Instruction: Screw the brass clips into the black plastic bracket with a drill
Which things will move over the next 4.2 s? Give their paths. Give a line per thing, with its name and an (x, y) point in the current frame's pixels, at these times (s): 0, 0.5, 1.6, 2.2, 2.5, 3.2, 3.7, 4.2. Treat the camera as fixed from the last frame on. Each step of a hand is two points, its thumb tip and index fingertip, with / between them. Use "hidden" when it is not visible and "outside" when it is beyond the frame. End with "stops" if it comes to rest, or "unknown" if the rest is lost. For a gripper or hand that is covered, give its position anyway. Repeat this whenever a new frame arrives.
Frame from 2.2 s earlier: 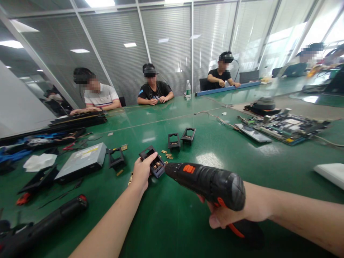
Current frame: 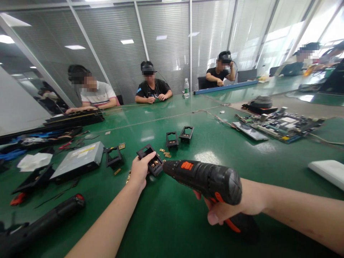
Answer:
right hand: (217, 237)/(195, 200) (218, 235)/(200, 199) (214, 233)/(200, 199) (219, 236)/(196, 200) (222, 232)/(200, 199) (221, 231)/(198, 199) (221, 233)/(199, 203) (221, 234)/(195, 198)

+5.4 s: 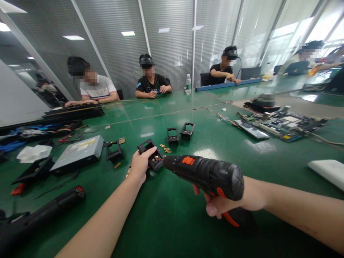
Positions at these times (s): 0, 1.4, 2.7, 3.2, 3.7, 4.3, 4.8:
black and orange cordless drill: (209, 176) (219, 187) hidden (228, 185) (225, 178) (220, 170) (218, 171)
left hand: (157, 148)/(153, 147) (158, 147)/(153, 147) (152, 144)/(147, 145) (153, 144)/(147, 145) (155, 144)/(148, 144) (161, 147)/(157, 147) (160, 146)/(157, 147)
right hand: (210, 224)/(201, 200) (219, 233)/(207, 210) unknown

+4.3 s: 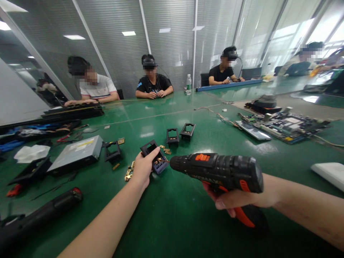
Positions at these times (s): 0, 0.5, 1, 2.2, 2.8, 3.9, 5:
black and orange cordless drill: (221, 173) (220, 174) (220, 175) (218, 185) (219, 185) (220, 181) (222, 163)
right hand: (222, 218)/(210, 195) (223, 222)/(209, 196) (224, 221)/(190, 177) (232, 243)/(186, 164) (229, 239)/(186, 166) (231, 238)/(217, 207) (229, 197)/(217, 189)

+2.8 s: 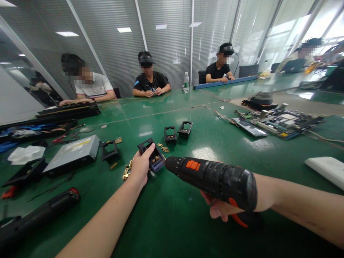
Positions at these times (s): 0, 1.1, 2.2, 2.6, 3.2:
black and orange cordless drill: (216, 181) (216, 178) (218, 160) stops
right hand: (224, 233)/(183, 164) (226, 232)/(213, 202) (225, 192)/(214, 185) (225, 189)/(211, 183) (220, 191)/(212, 185)

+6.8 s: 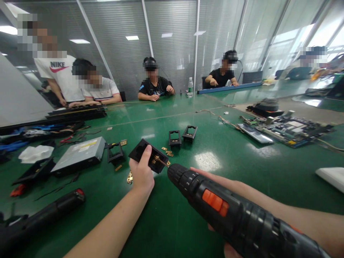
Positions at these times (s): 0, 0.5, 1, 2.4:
left hand: (150, 146)/(146, 147) (149, 145)/(145, 146) (159, 152)/(151, 149) (148, 148)/(150, 148)

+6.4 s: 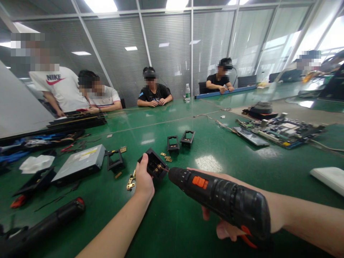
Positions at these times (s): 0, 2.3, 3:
black and orange cordless drill: hidden (223, 195) (221, 184)
left hand: (145, 154)/(150, 155) (153, 155)/(153, 156) (155, 154)/(156, 157)

